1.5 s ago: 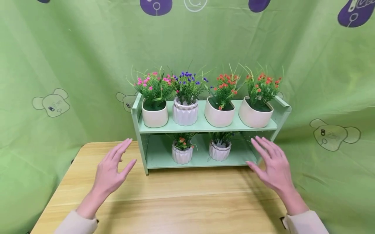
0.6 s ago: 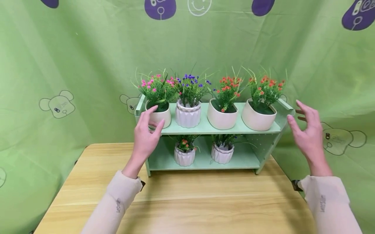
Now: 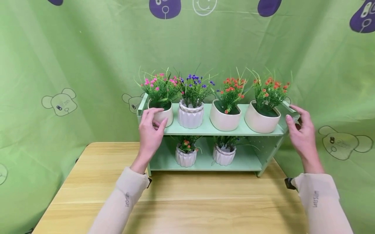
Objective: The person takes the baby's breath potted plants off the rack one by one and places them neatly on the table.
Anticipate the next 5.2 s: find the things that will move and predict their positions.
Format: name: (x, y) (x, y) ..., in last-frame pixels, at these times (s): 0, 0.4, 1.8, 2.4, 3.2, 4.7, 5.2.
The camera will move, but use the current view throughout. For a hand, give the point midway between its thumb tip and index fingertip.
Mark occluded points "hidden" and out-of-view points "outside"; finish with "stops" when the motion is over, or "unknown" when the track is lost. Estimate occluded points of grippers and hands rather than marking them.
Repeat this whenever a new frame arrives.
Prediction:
pink flowers in a smooth cream pot: (160, 103) (160, 104) (160, 110) (157, 109) (146, 123) (119, 141) (126, 144)
left hand: (175, 115) (175, 116) (174, 124) (170, 125) (157, 142) (130, 154) (137, 153)

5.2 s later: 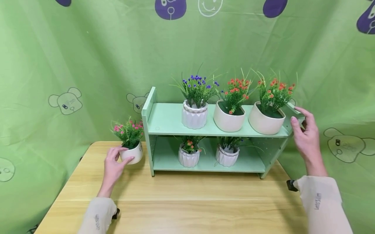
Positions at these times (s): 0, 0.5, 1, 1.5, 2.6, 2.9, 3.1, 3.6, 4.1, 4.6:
pink flowers in a smooth cream pot: (131, 144) (135, 146) (137, 148) (137, 151) stops
left hand: (141, 153) (145, 153) (146, 155) (146, 158) (141, 154) (148, 140) (172, 130) (204, 111) (204, 113) (204, 115)

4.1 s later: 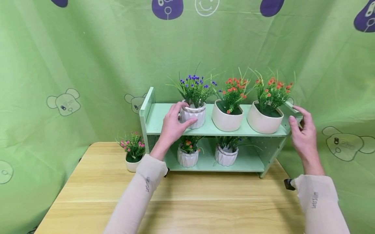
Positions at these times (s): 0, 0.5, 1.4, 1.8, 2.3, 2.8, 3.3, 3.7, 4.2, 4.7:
purple flowers in a ribbed white pot: (193, 103) (194, 104) (189, 130) (179, 155) (170, 169) (145, 168) (120, 157) (108, 150) (104, 149) (104, 151)
left hand: (202, 113) (202, 115) (194, 143) (185, 167) (176, 181) (153, 179) (129, 168) (118, 161) (114, 157) (115, 159)

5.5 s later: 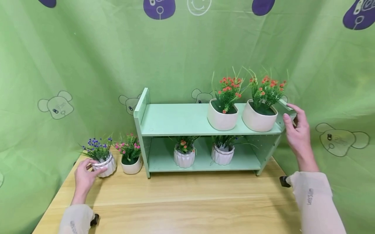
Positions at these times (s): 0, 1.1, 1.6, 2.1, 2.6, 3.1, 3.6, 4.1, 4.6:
left hand: (113, 164) (114, 167) (113, 168) (113, 167) (115, 159) (168, 140) (214, 119) (229, 116) (228, 118)

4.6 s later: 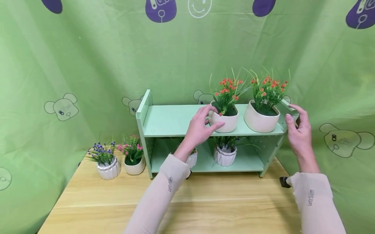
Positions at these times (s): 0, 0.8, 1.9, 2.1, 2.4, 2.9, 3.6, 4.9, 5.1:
orange-red flowers in a smooth cream pot: (225, 107) (213, 120) (189, 148) (182, 154) (173, 165) (153, 177) (134, 181) (126, 189) (126, 188)
left hand: (229, 118) (216, 131) (189, 161) (183, 167) (175, 176) (157, 188) (137, 190) (128, 192) (128, 192)

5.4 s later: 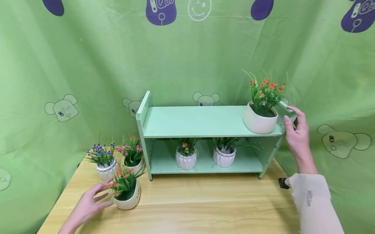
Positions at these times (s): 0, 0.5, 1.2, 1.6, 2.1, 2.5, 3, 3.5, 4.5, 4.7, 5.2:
orange flowers in a cream pot with lettering: (262, 108) (262, 108) (262, 108) (262, 108) (262, 112) (259, 113) (255, 117) (236, 118) (210, 125) (198, 127) (163, 136)
left hand: (123, 191) (131, 163) (248, 122) (270, 123) (263, 123) (260, 126) (254, 132) (236, 134) (209, 141) (199, 143) (165, 153)

